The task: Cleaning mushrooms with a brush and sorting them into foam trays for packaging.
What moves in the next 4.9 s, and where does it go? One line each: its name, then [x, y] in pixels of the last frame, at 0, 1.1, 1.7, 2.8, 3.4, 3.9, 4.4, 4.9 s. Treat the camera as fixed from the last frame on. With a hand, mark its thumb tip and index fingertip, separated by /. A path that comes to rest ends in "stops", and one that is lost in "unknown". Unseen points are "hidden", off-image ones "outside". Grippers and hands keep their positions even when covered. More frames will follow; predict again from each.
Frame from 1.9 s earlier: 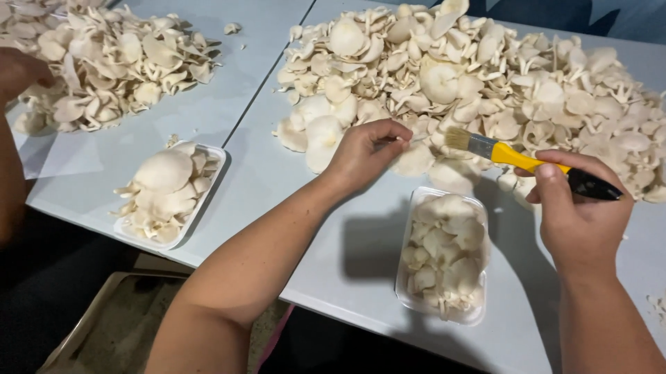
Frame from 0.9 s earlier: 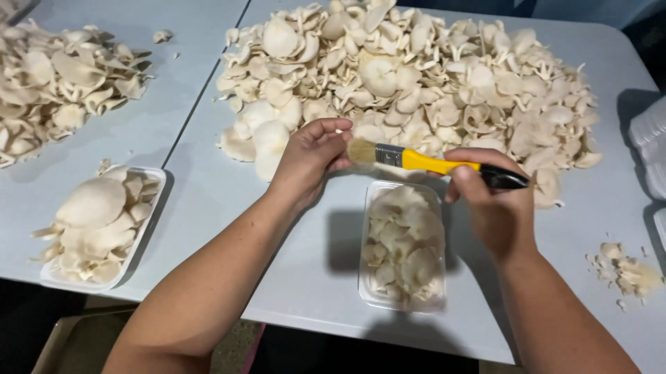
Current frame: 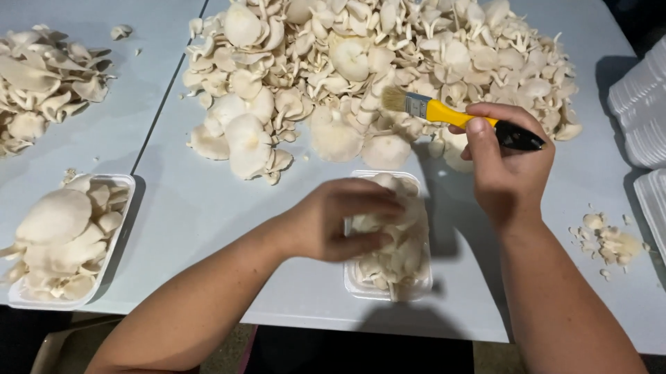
yellow and black paintbrush: [458, 118] [454, 119] [449, 126] [458, 124] [458, 129] [426, 131] [412, 141] [444, 119]
round white oyster mushroom: hidden hidden hidden hidden hidden [321, 124] [331, 129] [330, 138]
left hand: [392, 240]/[404, 214] [355, 205]/[383, 204] [281, 94]/[281, 82] [333, 63]/[358, 44] [357, 118]/[363, 116] [316, 130]/[321, 111] [316, 112]/[326, 91] [322, 149]/[334, 110]
right hand: [475, 120]/[466, 112] [467, 121]/[463, 112] [448, 135]/[450, 122] [453, 134]/[455, 120] [450, 133]/[453, 121] [456, 127]/[444, 121] [437, 139]/[430, 132] [470, 119]/[461, 112]

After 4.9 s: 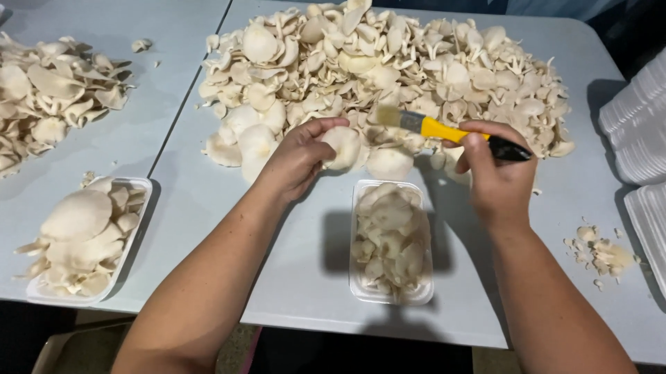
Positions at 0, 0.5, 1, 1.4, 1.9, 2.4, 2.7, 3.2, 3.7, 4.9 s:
yellow and black paintbrush: [447, 132] [460, 128] [455, 131] [531, 111] [536, 259] [457, 260] stops
white foam tray of mushrooms: [391, 242] [391, 242] [391, 242] [391, 242] [391, 242] [387, 243] [388, 242] [389, 242] [283, 215] [204, 246]
white oyster mushroom: [390, 211] [390, 211] [390, 211] [390, 211] [390, 211] [390, 211] [385, 210] [392, 212] [278, 188] [187, 219]
round white oyster mushroom: [339, 148] [333, 169] [333, 246] [324, 211] [323, 177] stops
left hand: [331, 158]/[344, 122] [341, 170]/[348, 140] [338, 241]/[344, 215] [328, 196]/[329, 186] [329, 221]/[332, 218] [369, 295]/[351, 262] [367, 290]/[361, 259] [362, 294]/[364, 265] [264, 282]/[262, 244] [177, 305]/[182, 282]
right hand: [471, 133]/[462, 127] [486, 124]/[477, 121] [470, 130]/[465, 124] [561, 114]/[557, 106] [551, 283]/[549, 267] [487, 292]/[462, 262] [487, 291]/[469, 268] [481, 287]/[469, 271] [487, 290]/[471, 275] [461, 309]/[468, 279]

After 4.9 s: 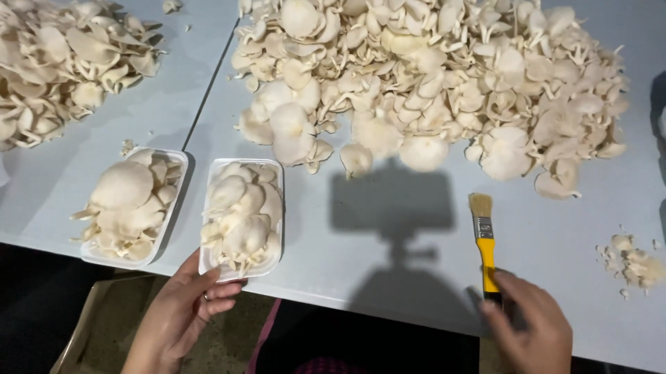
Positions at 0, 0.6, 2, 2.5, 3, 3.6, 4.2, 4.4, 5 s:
yellow and black paintbrush: [486, 255] [502, 256] [517, 184] [475, 127] [457, 136] [471, 138] [472, 139] [457, 143] [454, 153]
small white oyster mushroom: hidden hidden [377, 136] [383, 143] [372, 139] [369, 136] [370, 136] [375, 136] [369, 153]
left hand: [216, 270]/[219, 249] [200, 285]/[191, 252] [372, 136]/[371, 135] [365, 140]/[368, 134] [359, 136]/[359, 127] [363, 144]/[360, 119] [358, 143]/[365, 141] [363, 141]/[371, 141] [363, 142]/[371, 146]
right hand: [485, 304]/[497, 277] [517, 304]/[519, 269] [543, 209]/[548, 213] [523, 125]/[517, 129] [500, 133]/[492, 133] [502, 134]/[497, 136] [510, 138]/[497, 137] [495, 142]/[485, 140] [496, 148]/[481, 147]

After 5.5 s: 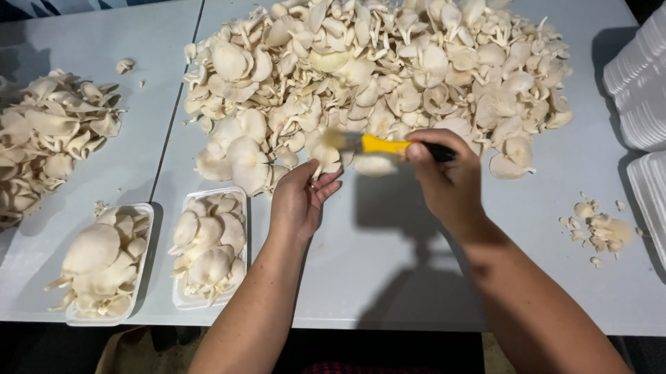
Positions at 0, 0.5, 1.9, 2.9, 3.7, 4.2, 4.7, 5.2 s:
small white oyster mushroom: [326, 157] [325, 166] [187, 266] [171, 259] [168, 256] [158, 256] [182, 260] [190, 256]
left hand: [314, 163]/[322, 166] [320, 163]/[331, 156] [178, 271]/[179, 261] [163, 274]/[170, 255] [184, 267]/[169, 240] [175, 263]/[155, 243] [187, 276]/[181, 258] [205, 262]/[190, 248]
right hand: [413, 143]/[410, 141] [419, 146]/[413, 143] [419, 135]/[420, 131] [413, 142]/[417, 136] stops

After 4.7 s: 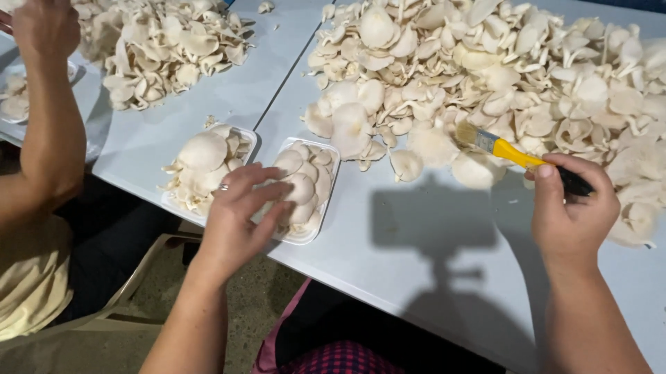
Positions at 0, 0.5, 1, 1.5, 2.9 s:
white foam tray of mushrooms: [301, 190] [301, 190] [301, 190] [301, 190] [291, 204]
small white oyster mushroom: [298, 188] [300, 188] [299, 184] [285, 196] [285, 196]
left hand: [290, 204]/[292, 186] [304, 200]/[299, 181] [301, 195]/[295, 178] [257, 198]/[249, 188] [265, 245]/[262, 231]

